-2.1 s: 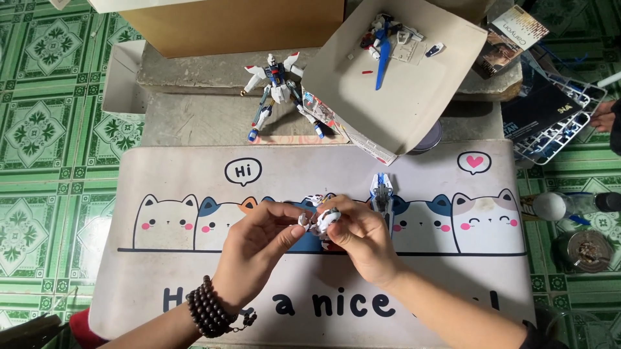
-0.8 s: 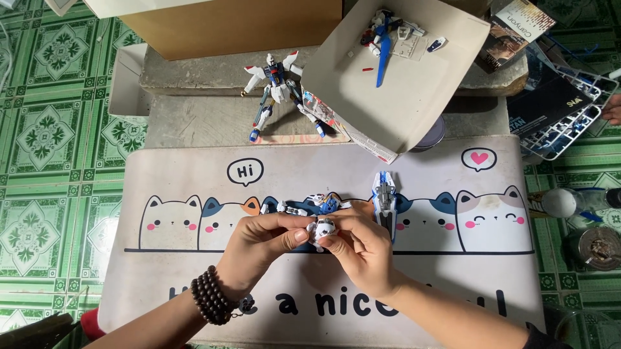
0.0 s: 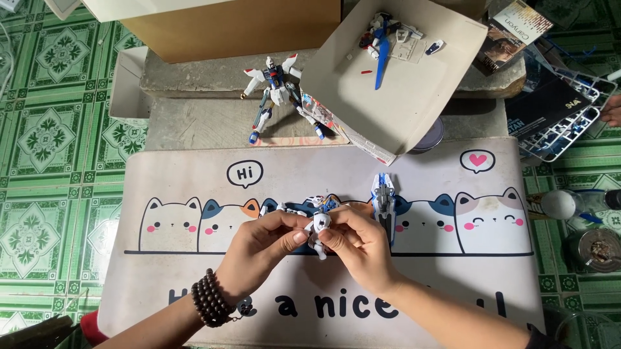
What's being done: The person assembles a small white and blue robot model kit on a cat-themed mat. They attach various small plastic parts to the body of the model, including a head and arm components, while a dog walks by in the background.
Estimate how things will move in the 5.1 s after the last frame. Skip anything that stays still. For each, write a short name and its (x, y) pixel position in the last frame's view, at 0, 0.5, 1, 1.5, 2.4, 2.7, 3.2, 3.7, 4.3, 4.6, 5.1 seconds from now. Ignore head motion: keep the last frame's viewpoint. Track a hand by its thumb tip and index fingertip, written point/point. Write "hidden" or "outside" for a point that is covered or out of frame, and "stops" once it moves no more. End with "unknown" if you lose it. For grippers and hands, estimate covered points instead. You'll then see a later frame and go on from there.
left hand: (304, 237)/(312, 227) (302, 230)/(306, 239) (303, 233)/(297, 241) (303, 234)/(295, 244) (310, 245)/(310, 227) (310, 248)/(295, 242) (289, 224)/(301, 221) (299, 228)/(301, 234) (302, 229)/(306, 227) (305, 231)/(310, 223) (306, 234)/(313, 226)
right hand: (322, 233)/(320, 231) (321, 231)/(320, 228) (314, 237)/(314, 239) (312, 241)/(315, 244) (321, 232)/(311, 226) (317, 236)/(309, 234) (318, 234)/(311, 221) (318, 234)/(314, 227) (322, 231)/(321, 224) (323, 232)/(321, 222) (326, 237)/(324, 220)

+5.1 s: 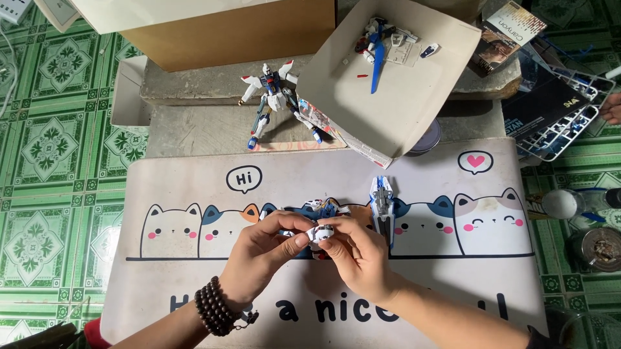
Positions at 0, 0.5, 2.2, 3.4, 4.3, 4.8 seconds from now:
white robot model limb: (320, 235) (323, 250) (205, 236) outside (272, 289) (309, 246)
left hand: (305, 239)/(311, 230) (310, 252)/(314, 244) (208, 256)/(228, 259) outside (259, 304)/(254, 295) (304, 256)/(294, 250)
right hand: (325, 241)/(323, 224) (330, 252)/(325, 241) outside unknown

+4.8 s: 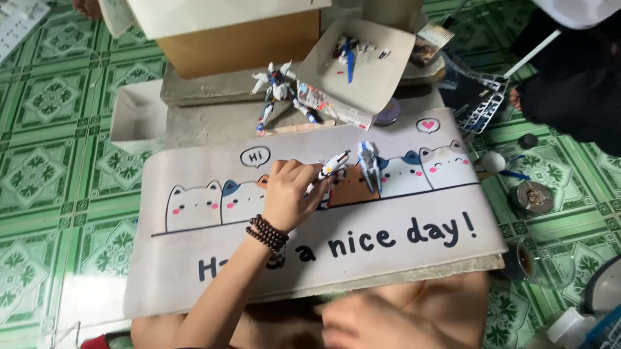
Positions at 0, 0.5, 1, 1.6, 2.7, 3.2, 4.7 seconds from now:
white robot model limb: (330, 168) (318, 148) (328, 140) (316, 145) (312, 152) (313, 152) (326, 171)
left hand: (327, 176)/(319, 174) (316, 164)/(312, 148) (324, 157)/(320, 130) (317, 163)/(311, 140) (311, 159)/(316, 156) (312, 158)/(320, 157) (314, 156)/(331, 143)
right hand: (339, 326)/(339, 322) (319, 158)/(318, 143) (334, 153)/(330, 137) (325, 157)/(317, 142) (326, 161)/(318, 149) (323, 162)/(316, 151) (321, 162)/(323, 166)

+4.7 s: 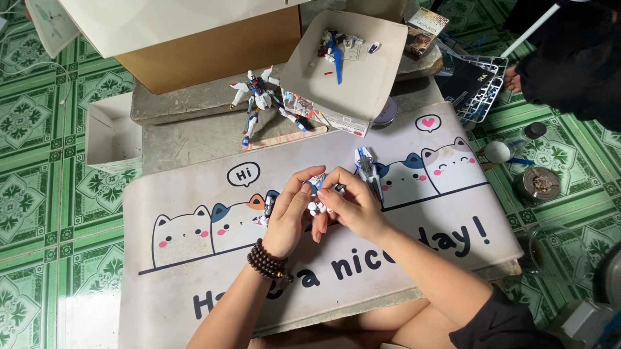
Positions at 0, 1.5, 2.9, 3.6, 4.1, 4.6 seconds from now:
white robot model limb: (321, 201) (320, 183) (317, 196) (323, 192) (327, 202) (327, 207)
left hand: (306, 186)/(324, 167) (314, 196)/(312, 181) (305, 195)/(308, 202) (304, 193)/(316, 187) (315, 199)/(322, 195) (316, 205)/(325, 202)
right hand: (315, 192)/(318, 195) (324, 193)/(323, 180) (323, 195)/(310, 176) (325, 191)/(317, 176) (334, 197)/(328, 187) (332, 213)/(337, 207)

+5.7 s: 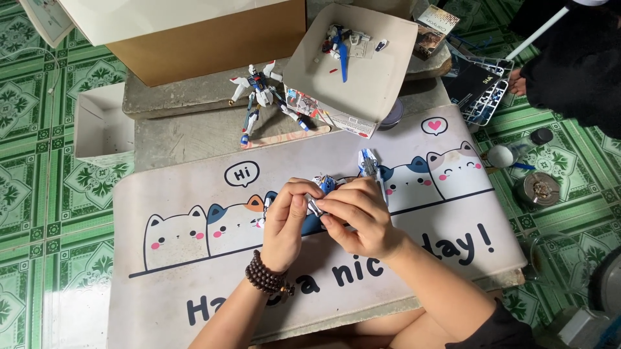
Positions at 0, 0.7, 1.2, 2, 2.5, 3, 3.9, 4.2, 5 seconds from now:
white robot model limb: (314, 206) (316, 209) (315, 220) (330, 222) (337, 231) (340, 233) (326, 205) (332, 204) (310, 187)
left hand: (298, 193)/(319, 196) (300, 203)/(317, 201) (298, 224)/(309, 211) (342, 228)/(331, 208) (349, 247)/(334, 223) (350, 248)/(336, 226) (336, 215)/(317, 197) (338, 221)/(322, 198) (317, 197)/(290, 183)
right hand: (326, 215)/(319, 204) (329, 211)/(319, 206) (333, 222)/(329, 216) (332, 212)/(334, 206) (338, 220)/(334, 220) (341, 221)/(336, 220) (325, 202)/(324, 203) (331, 195)/(328, 196) (320, 206)/(315, 184)

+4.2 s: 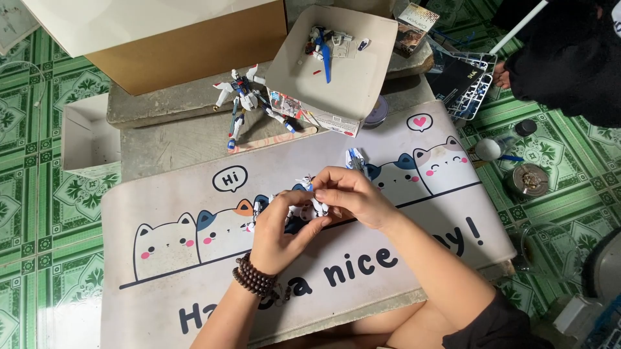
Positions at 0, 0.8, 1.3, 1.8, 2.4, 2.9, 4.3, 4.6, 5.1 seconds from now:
white robot model limb: (318, 205) (295, 189) (303, 188) (301, 190) (305, 189) (306, 178) (302, 185) (308, 189) (300, 191)
left hand: (325, 221)/(308, 199) (304, 198)/(276, 186) (300, 194)/(284, 190) (303, 196)/(287, 197) (296, 198)/(293, 194) (296, 191)/(297, 183) (305, 200)/(301, 188) (308, 204)/(303, 192) (300, 207)/(296, 190)
right hand: (317, 196)/(314, 197) (307, 207)/(300, 185) (313, 193)/(303, 180) (310, 193)/(299, 180) (316, 188)/(304, 176) (310, 195)/(308, 168) (313, 201)/(304, 181) (318, 192)/(306, 181) (309, 209)/(305, 189)

